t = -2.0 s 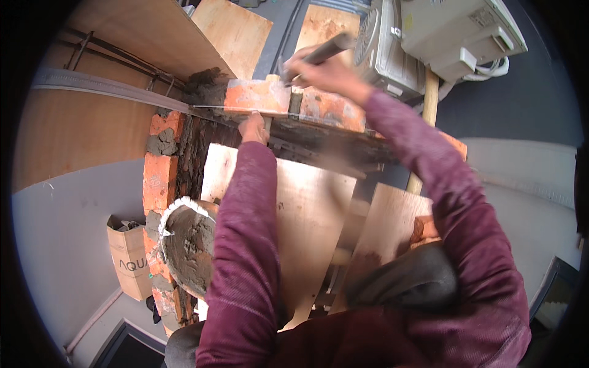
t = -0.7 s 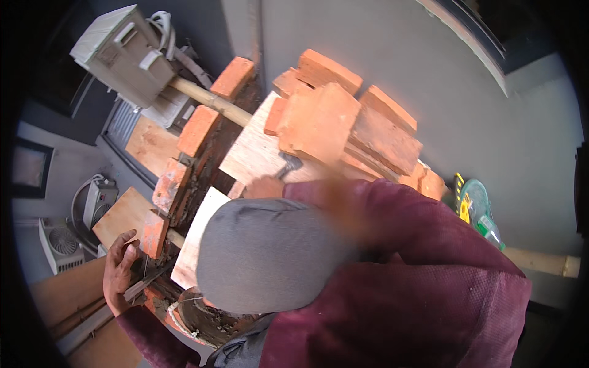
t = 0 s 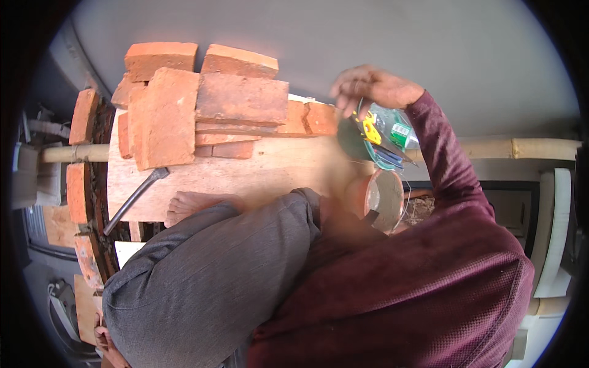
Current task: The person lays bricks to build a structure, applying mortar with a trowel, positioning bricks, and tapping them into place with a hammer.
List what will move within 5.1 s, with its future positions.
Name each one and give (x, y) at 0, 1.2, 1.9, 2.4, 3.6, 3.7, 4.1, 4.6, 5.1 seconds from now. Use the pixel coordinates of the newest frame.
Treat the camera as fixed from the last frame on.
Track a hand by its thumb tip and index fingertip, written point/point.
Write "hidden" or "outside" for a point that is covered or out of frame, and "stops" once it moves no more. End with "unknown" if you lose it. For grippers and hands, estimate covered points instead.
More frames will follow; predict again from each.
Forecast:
broken orange half brick: (320, 119) outside outside (129, 351) (123, 345) (123, 345) (121, 353) (123, 346) (123, 343)

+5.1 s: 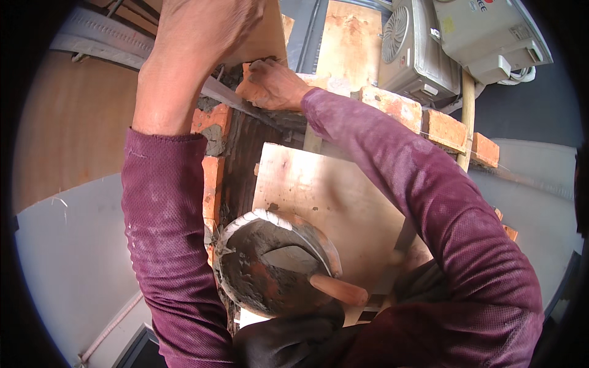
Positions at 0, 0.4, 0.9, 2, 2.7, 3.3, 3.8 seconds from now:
broken orange half brick: (252, 81) (250, 93) stops
right hand: (255, 99)/(252, 80) (259, 95)/(255, 82) (263, 87)/(273, 77) (269, 97)/(270, 92) (266, 97)/(265, 93) (269, 93)/(271, 91) (286, 78)/(276, 77)

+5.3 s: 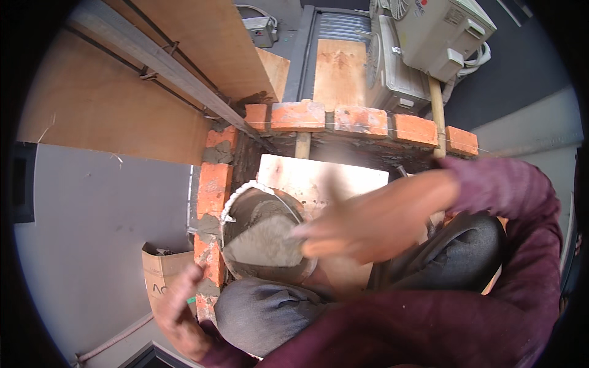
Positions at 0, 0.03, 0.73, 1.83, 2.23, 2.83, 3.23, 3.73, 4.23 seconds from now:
trowel with wooden handle: (293, 245) (296, 235) (293, 147) (302, 145) (316, 143) (314, 140) (318, 138) (330, 144) (293, 216)
left hand: (189, 307)/(194, 267) (199, 323)/(204, 285) (261, 328)/(236, 293) (259, 335)/(237, 303) (269, 334)/(245, 299) (260, 328)/(240, 296) (264, 332)/(241, 298) (270, 327)/(246, 293) (278, 323)/(277, 304)
right hand: (360, 255)/(306, 235) (379, 245)/(323, 220) (310, 160)/(308, 155) (308, 150)/(310, 150) (321, 148)/(325, 153) (318, 147)/(325, 150) (320, 142)/(323, 141) (335, 152)/(338, 152) (317, 242)/(295, 221)

